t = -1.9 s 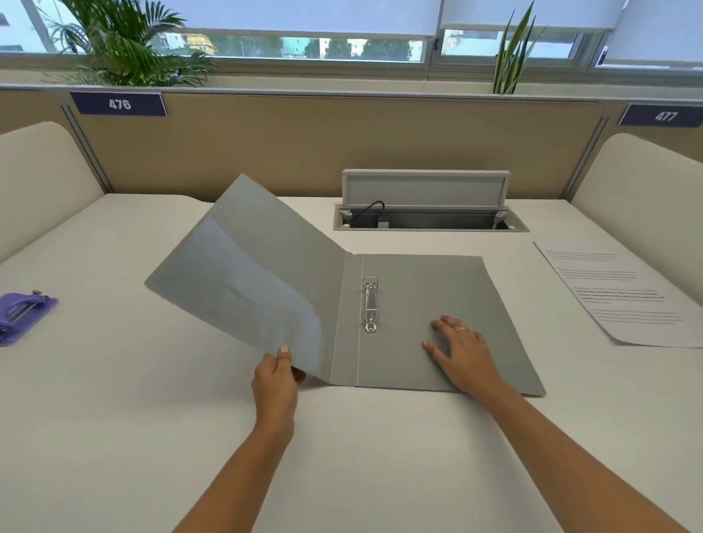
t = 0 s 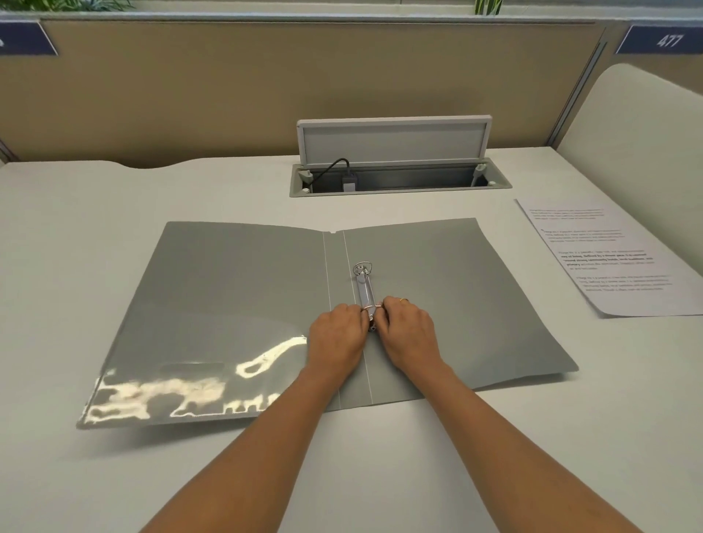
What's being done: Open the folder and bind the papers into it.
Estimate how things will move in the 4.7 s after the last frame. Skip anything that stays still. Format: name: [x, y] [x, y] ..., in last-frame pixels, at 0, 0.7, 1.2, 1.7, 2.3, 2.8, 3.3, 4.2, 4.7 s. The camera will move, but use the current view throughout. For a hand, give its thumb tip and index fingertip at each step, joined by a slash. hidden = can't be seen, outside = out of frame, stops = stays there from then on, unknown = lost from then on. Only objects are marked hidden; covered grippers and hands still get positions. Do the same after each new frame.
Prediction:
stack of printed white papers: [602, 253] [602, 253] [602, 253] [602, 253] [602, 253] [612, 255] [618, 254] [522, 223] [480, 229]
left hand: [358, 322]/[356, 337] [353, 307]/[352, 323] [362, 304]/[347, 309] [430, 306]/[420, 305] [584, 275]/[559, 281] [614, 261]/[577, 268] [586, 282]/[590, 275] [449, 294]/[455, 268] [414, 280]/[418, 260]
right hand: [381, 302]/[385, 317] [386, 305]/[391, 320] [378, 312]/[389, 323] [438, 319]/[453, 333] [659, 299]/[679, 292] [652, 288]/outside [652, 298]/[681, 296] [567, 256]/[561, 244] [536, 259]/[537, 243]

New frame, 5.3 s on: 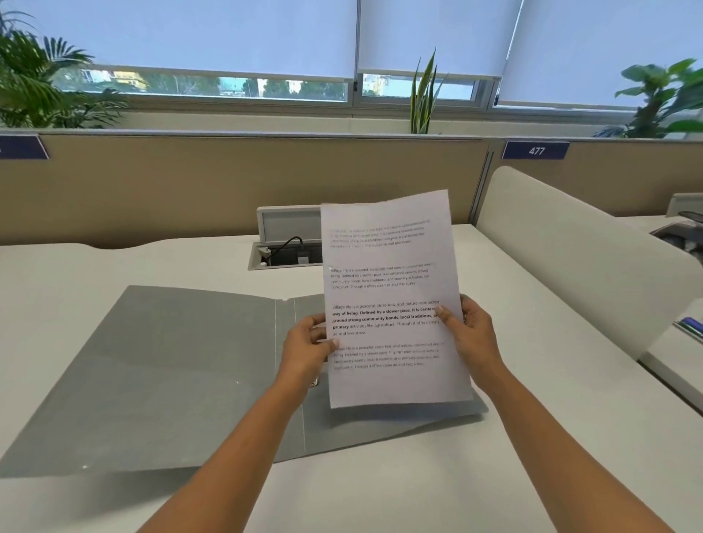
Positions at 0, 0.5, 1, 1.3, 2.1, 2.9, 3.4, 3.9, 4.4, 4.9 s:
stack of printed white papers: [393, 301] [373, 337] [372, 342] [373, 343] [378, 346] [379, 350] [382, 358] [372, 361] [373, 365] [368, 363]
left hand: [335, 340]/[331, 319] [290, 325]/[289, 325] [311, 322]/[305, 327] [312, 322]/[309, 329] [299, 329]/[296, 333] [319, 366]/[316, 367] [323, 372]/[318, 372] [314, 374]/[303, 362] [290, 377]/[288, 360] [294, 385]/[291, 363]
right hand: [436, 304]/[434, 298] [409, 321]/[409, 317] [405, 324]/[405, 319] [406, 324]/[408, 319] [411, 334]/[413, 329] [412, 339]/[414, 333] [413, 348]/[420, 340] [361, 361]/[361, 345] [318, 374]/[327, 352] [310, 382]/[324, 350]

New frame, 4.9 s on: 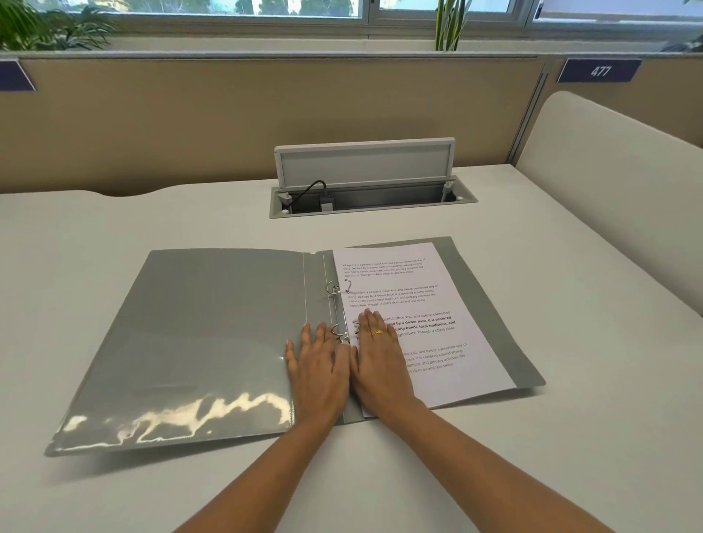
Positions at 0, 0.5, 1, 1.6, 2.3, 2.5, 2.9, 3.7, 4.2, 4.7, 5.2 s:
stack of printed white papers: [409, 319] [408, 318] [406, 313] [401, 313] [401, 313] [401, 313] [403, 311] [399, 312] [401, 309] [399, 317] [375, 316]
left hand: [338, 343]/[329, 319] [345, 344]/[331, 316] [354, 335]/[329, 312] [359, 338]/[329, 311] [359, 338]/[328, 311] [359, 339]/[328, 310] [426, 387]/[416, 344] [413, 374]/[408, 359] [410, 371]/[410, 354] [398, 284]/[394, 293] [300, 299]/[288, 281]
right hand: [351, 339]/[363, 306] [347, 345]/[358, 308] [364, 334]/[359, 304] [408, 337]/[467, 320] [410, 337]/[469, 318] [410, 336]/[466, 314] [416, 335]/[469, 308] [472, 304]/[488, 296] [477, 321]/[492, 321] [408, 317]/[430, 308] [413, 299]/[413, 312]

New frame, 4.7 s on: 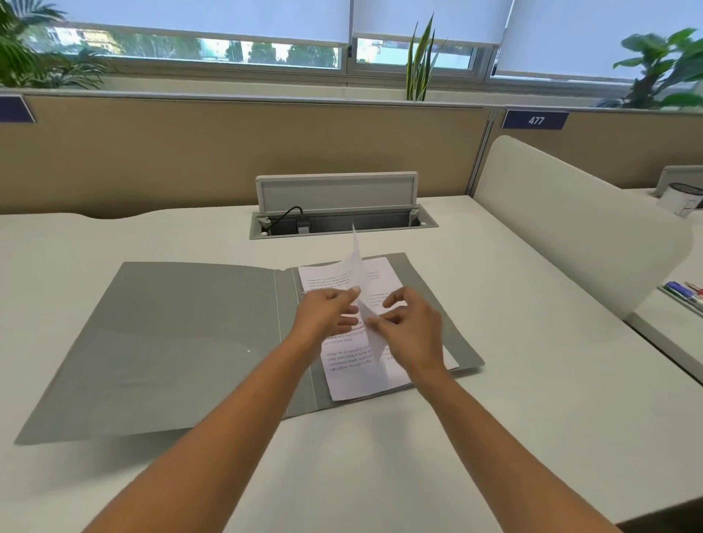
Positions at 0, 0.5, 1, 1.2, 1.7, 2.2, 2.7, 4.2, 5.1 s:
stack of printed white papers: [362, 321] [342, 321] [316, 331] [314, 333] [312, 332] [313, 333] [315, 334] stops
left hand: [358, 288]/[356, 298] [273, 302]/[264, 288] [193, 360]/[180, 348] [186, 365]/[169, 352] [191, 355]/[185, 338] [357, 370]/[355, 366] [419, 374]/[405, 355] [404, 356]/[407, 356] [391, 349]/[384, 356]
right hand: [367, 316]/[384, 308] [367, 298]/[369, 311] [404, 339]/[409, 343] [407, 349]/[415, 348] [414, 350]/[423, 346] [433, 340]/[430, 323] [434, 319]/[429, 315] [446, 320]/[443, 318] [457, 315]/[455, 318]

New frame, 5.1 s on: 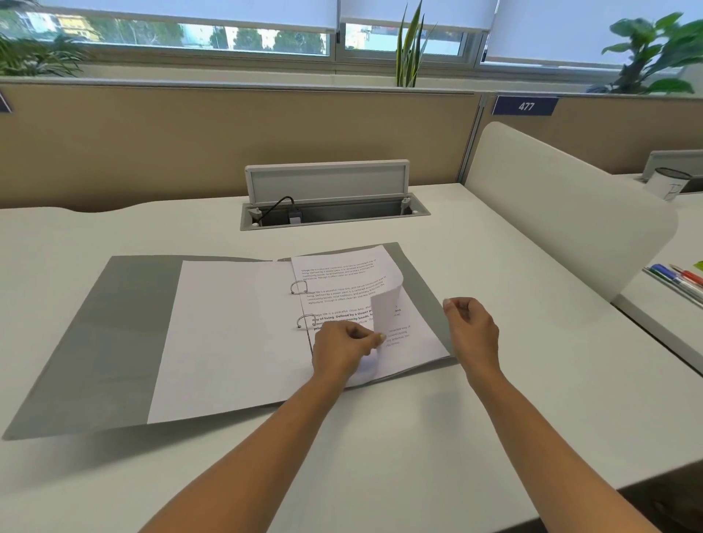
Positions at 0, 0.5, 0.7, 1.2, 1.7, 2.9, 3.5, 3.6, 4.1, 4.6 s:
left hand: [384, 334]/[377, 341] [245, 321]/[226, 308] [178, 342]/[151, 328] [156, 397]/[133, 378] [144, 397]/[143, 380] [342, 353]/[340, 352] [370, 311]/[371, 321] [358, 321]/[366, 320] [312, 309]/[292, 294] [193, 344]/[158, 333]
right hand: [449, 299]/[447, 303] [421, 325]/[427, 318] [418, 329]/[424, 322] [416, 332]/[423, 324] [415, 335]/[424, 325] [427, 327]/[427, 312] [369, 335]/[365, 318] [361, 340]/[358, 321] [384, 325]/[382, 319] [394, 341]/[395, 326]

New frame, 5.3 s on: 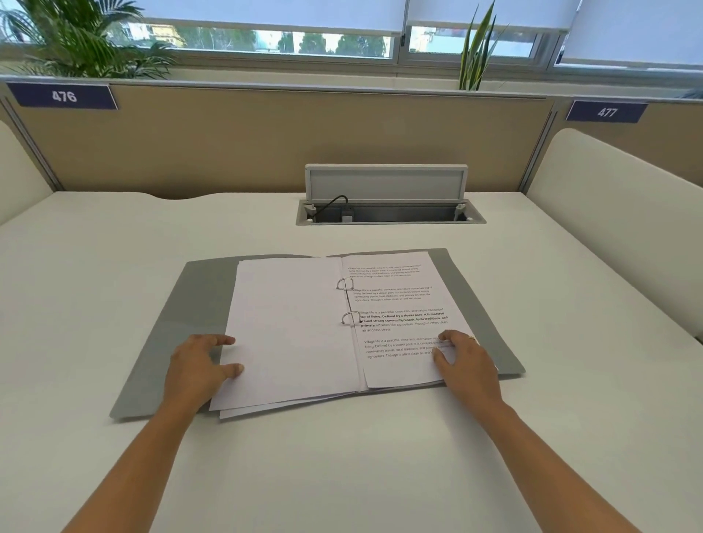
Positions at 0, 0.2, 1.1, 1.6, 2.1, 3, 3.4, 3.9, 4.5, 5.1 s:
left hand: [241, 366]/[230, 340] [246, 363]/[237, 341] [272, 350]/[263, 329] [273, 355]/[250, 334] [247, 349]/[238, 325] [217, 348]/[225, 333] stops
right hand: [437, 347]/[440, 335] [438, 347]/[440, 335] [451, 349]/[479, 334] [448, 352]/[475, 339] [453, 347]/[482, 337] [254, 395]/[262, 362] [260, 390]/[263, 367] [230, 399]/[268, 378] [292, 318]/[300, 326] [474, 317]/[489, 315]

